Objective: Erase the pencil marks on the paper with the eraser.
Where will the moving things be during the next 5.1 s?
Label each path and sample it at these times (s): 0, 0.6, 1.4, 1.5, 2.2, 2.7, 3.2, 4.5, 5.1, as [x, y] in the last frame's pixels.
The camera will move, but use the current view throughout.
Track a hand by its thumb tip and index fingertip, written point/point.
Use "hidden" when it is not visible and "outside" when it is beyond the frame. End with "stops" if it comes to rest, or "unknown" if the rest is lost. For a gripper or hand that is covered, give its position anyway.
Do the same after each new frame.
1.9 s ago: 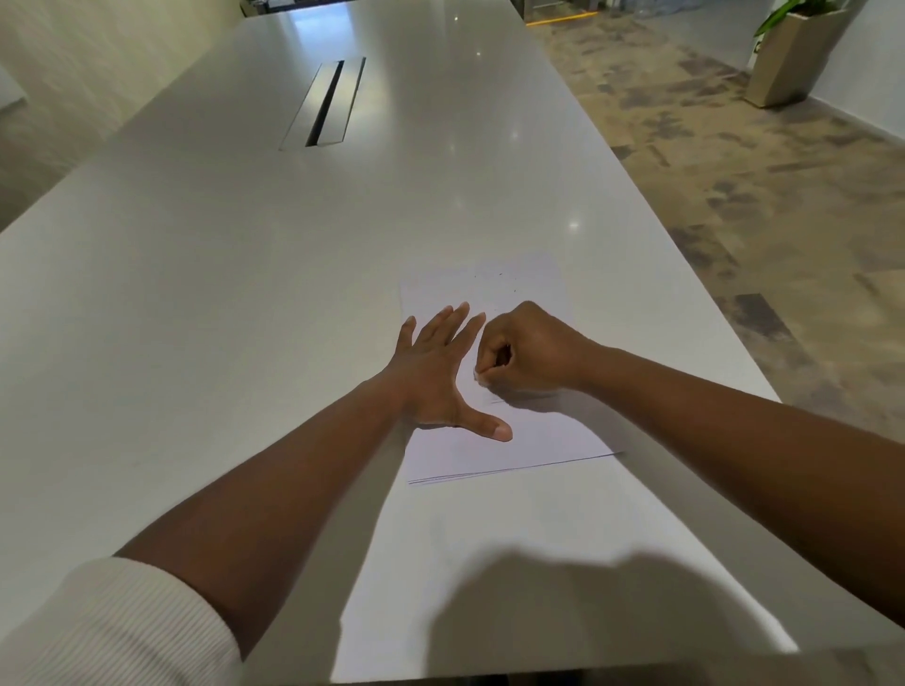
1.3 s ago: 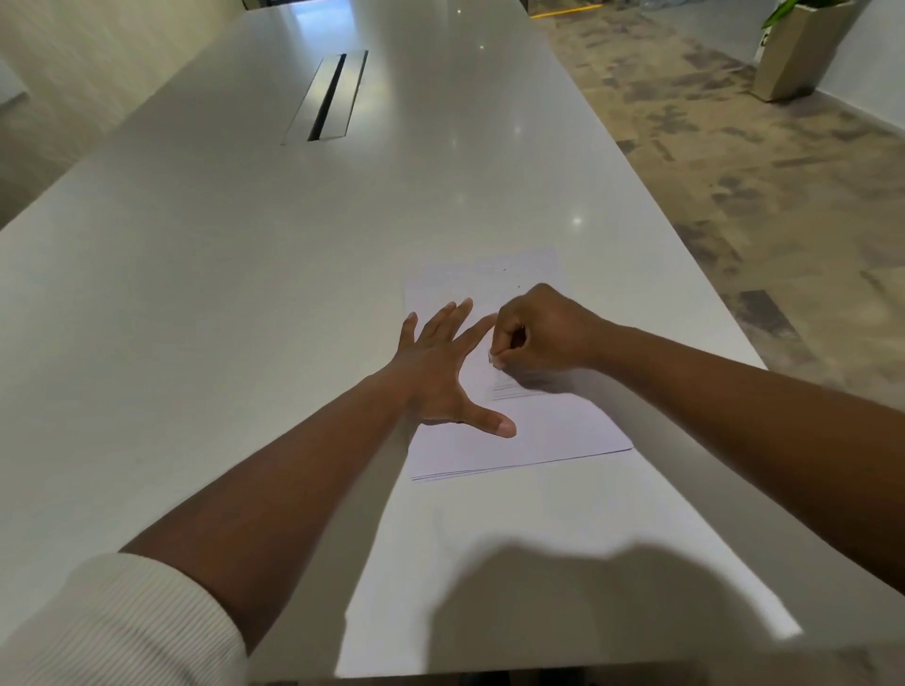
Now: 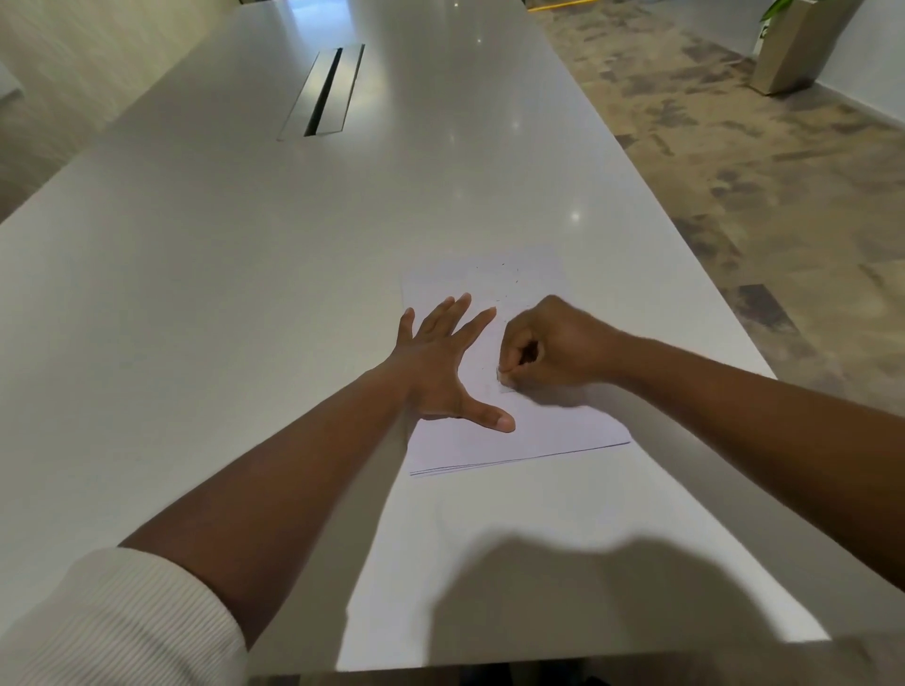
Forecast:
small white eraser: [502, 379] [487, 385] [476, 351] [478, 362] [487, 391] [485, 360] [503, 347] [519, 340] [513, 394]
left hand: [512, 425]/[491, 306] [510, 427]/[490, 306] [510, 427]/[491, 310] [510, 426]/[492, 310] [511, 427]/[491, 306] [512, 426]/[492, 307] [512, 426]/[491, 307] [543, 418]/[513, 303] [538, 425]/[519, 306]
right hand: [509, 372]/[515, 373] [498, 376]/[503, 381] [484, 352]/[486, 361] [485, 356]/[487, 364] [493, 391]/[499, 393] [492, 359]/[497, 367] [509, 345]/[511, 348] [525, 333]/[526, 336] [520, 390]/[527, 395]

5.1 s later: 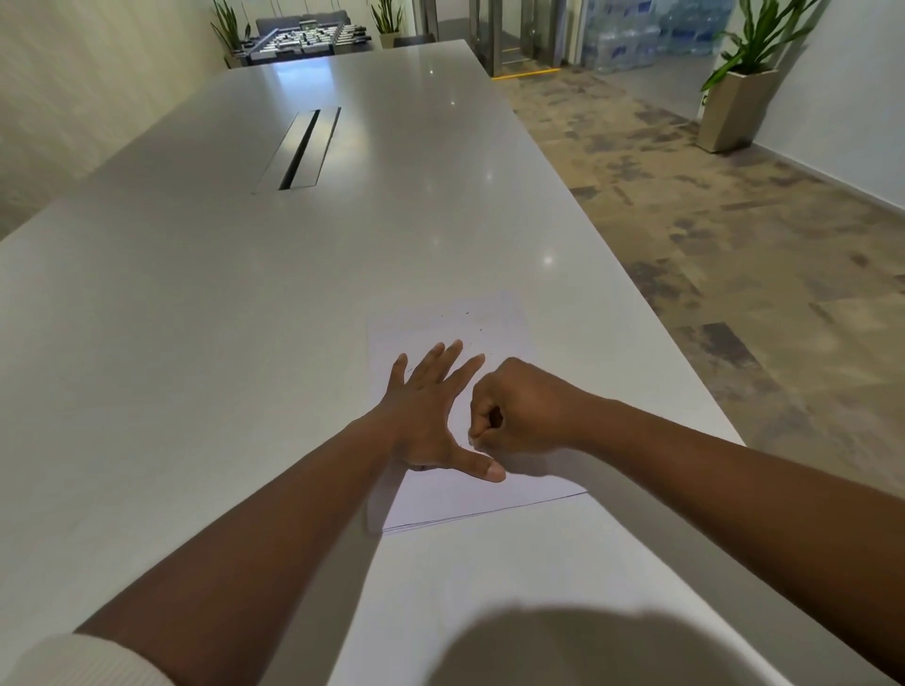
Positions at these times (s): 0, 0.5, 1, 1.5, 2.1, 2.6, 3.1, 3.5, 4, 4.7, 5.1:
small white eraser: [474, 443] [465, 440] [460, 442] [474, 445] [485, 440] [477, 434] [466, 420] [462, 407] [454, 439] [500, 379] [490, 374]
right hand: [481, 438]/[488, 444] [475, 437]/[475, 444] [475, 436]/[473, 447] [480, 437]/[480, 440] [490, 438]/[491, 439] [485, 428]/[489, 432] [472, 414]/[472, 417] [469, 404]/[468, 412] [471, 430]/[472, 438] [500, 378]/[491, 359] [490, 371]/[496, 361]

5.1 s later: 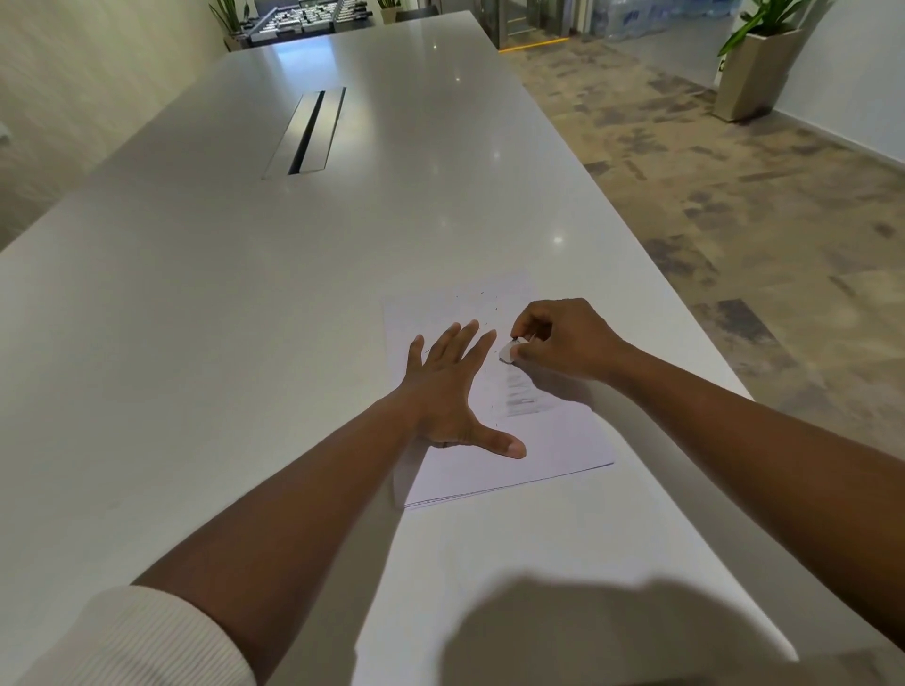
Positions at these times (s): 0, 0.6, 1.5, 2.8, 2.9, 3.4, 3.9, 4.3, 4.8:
small white eraser: [508, 352] [512, 356] [517, 373] [506, 347] [504, 367] [499, 347] [495, 346] [499, 346] [496, 353]
left hand: [520, 450]/[492, 329] [532, 434]/[507, 330] stops
right hand: [508, 350]/[514, 339] [514, 354]/[516, 351] [521, 368]/[518, 367] [513, 342]/[515, 346] [511, 359]/[511, 362] [504, 341]/[507, 347] [500, 341]/[504, 346] [501, 344]/[504, 349] [501, 350]/[501, 354]

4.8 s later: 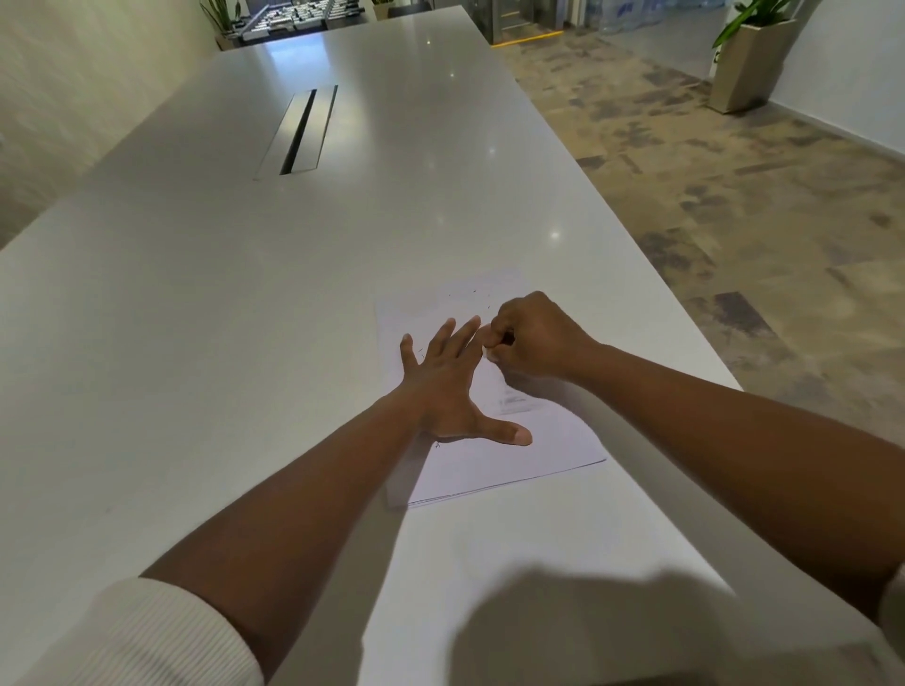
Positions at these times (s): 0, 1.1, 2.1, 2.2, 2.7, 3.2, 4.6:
small white eraser: [488, 352] [496, 395] [494, 398] [496, 416] [500, 415] [500, 386] [512, 399]
right hand: [493, 349]/[493, 353] [502, 387]/[502, 389] [501, 390]/[499, 394] [504, 412]/[503, 412] [502, 413]/[504, 410] [504, 385]/[504, 386] [517, 393]/[520, 393]

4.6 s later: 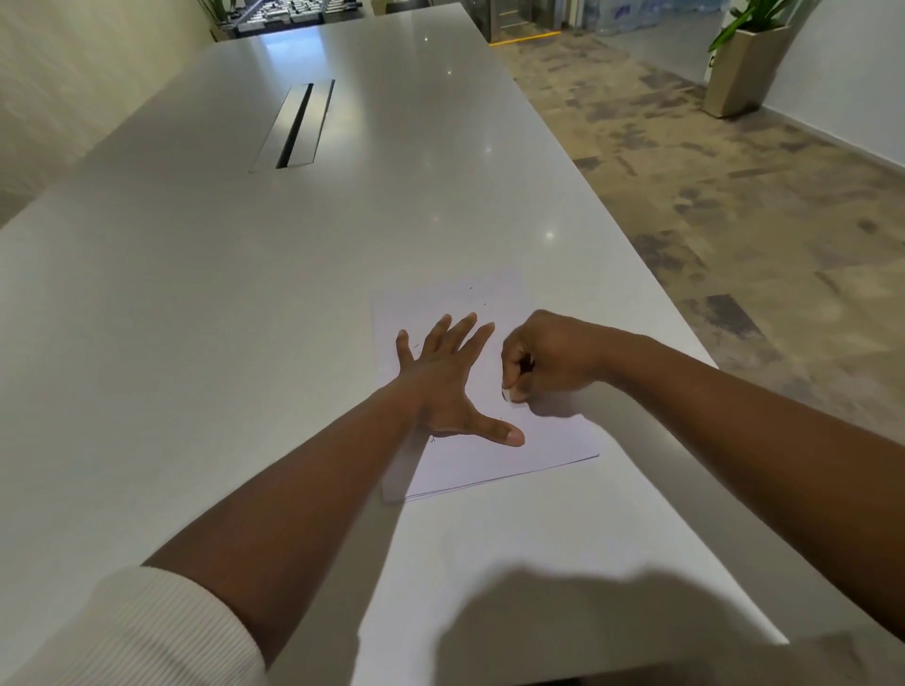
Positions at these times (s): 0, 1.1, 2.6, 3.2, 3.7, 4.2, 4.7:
small white eraser: [508, 395] [497, 349] [503, 348] [493, 335] [503, 337] [508, 346] [520, 350]
right hand: [512, 389]/[515, 389] [505, 343]/[507, 348] [511, 346]/[510, 349] [497, 331]/[500, 334] [509, 333]/[509, 335] [515, 346]/[517, 346] [529, 350]/[529, 350]

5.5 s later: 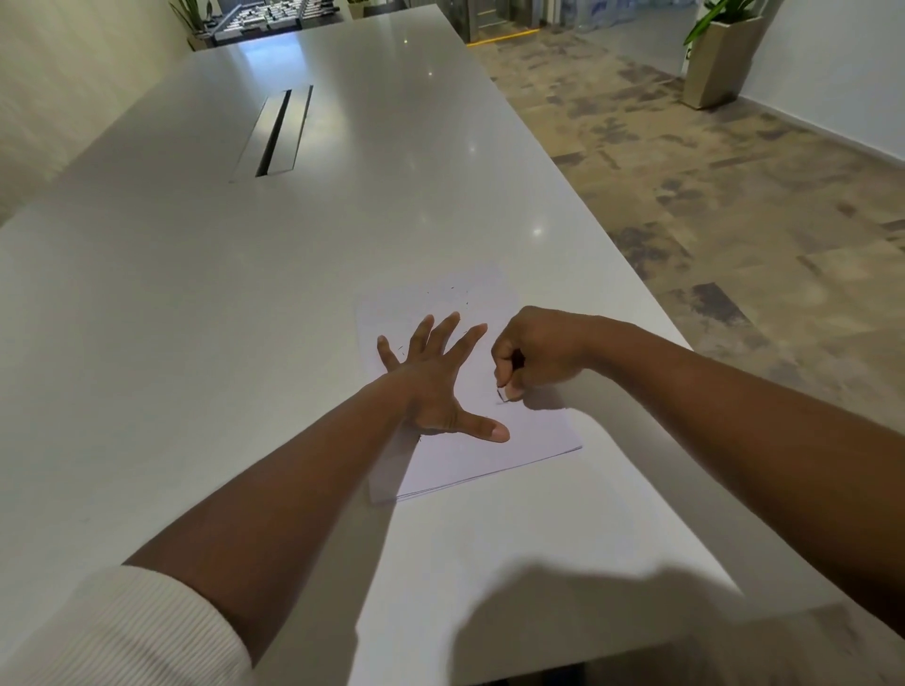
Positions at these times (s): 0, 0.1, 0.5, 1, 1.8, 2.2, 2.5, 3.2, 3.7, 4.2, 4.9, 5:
small white eraser: [503, 393] [502, 378] [510, 379] [502, 379] [497, 391] [498, 412] [504, 382] [507, 394] [515, 386] [519, 386] [523, 392] [517, 394]
right hand: [507, 388]/[507, 387] [506, 377]/[508, 376] [516, 377]/[517, 376] [510, 376]/[513, 378] [496, 390]/[506, 391] [499, 411]/[505, 410] [507, 381]/[513, 383] [510, 394]/[515, 395] [517, 386]/[523, 388] [522, 385]/[527, 387] [524, 389]/[531, 391] [519, 393]/[525, 394]

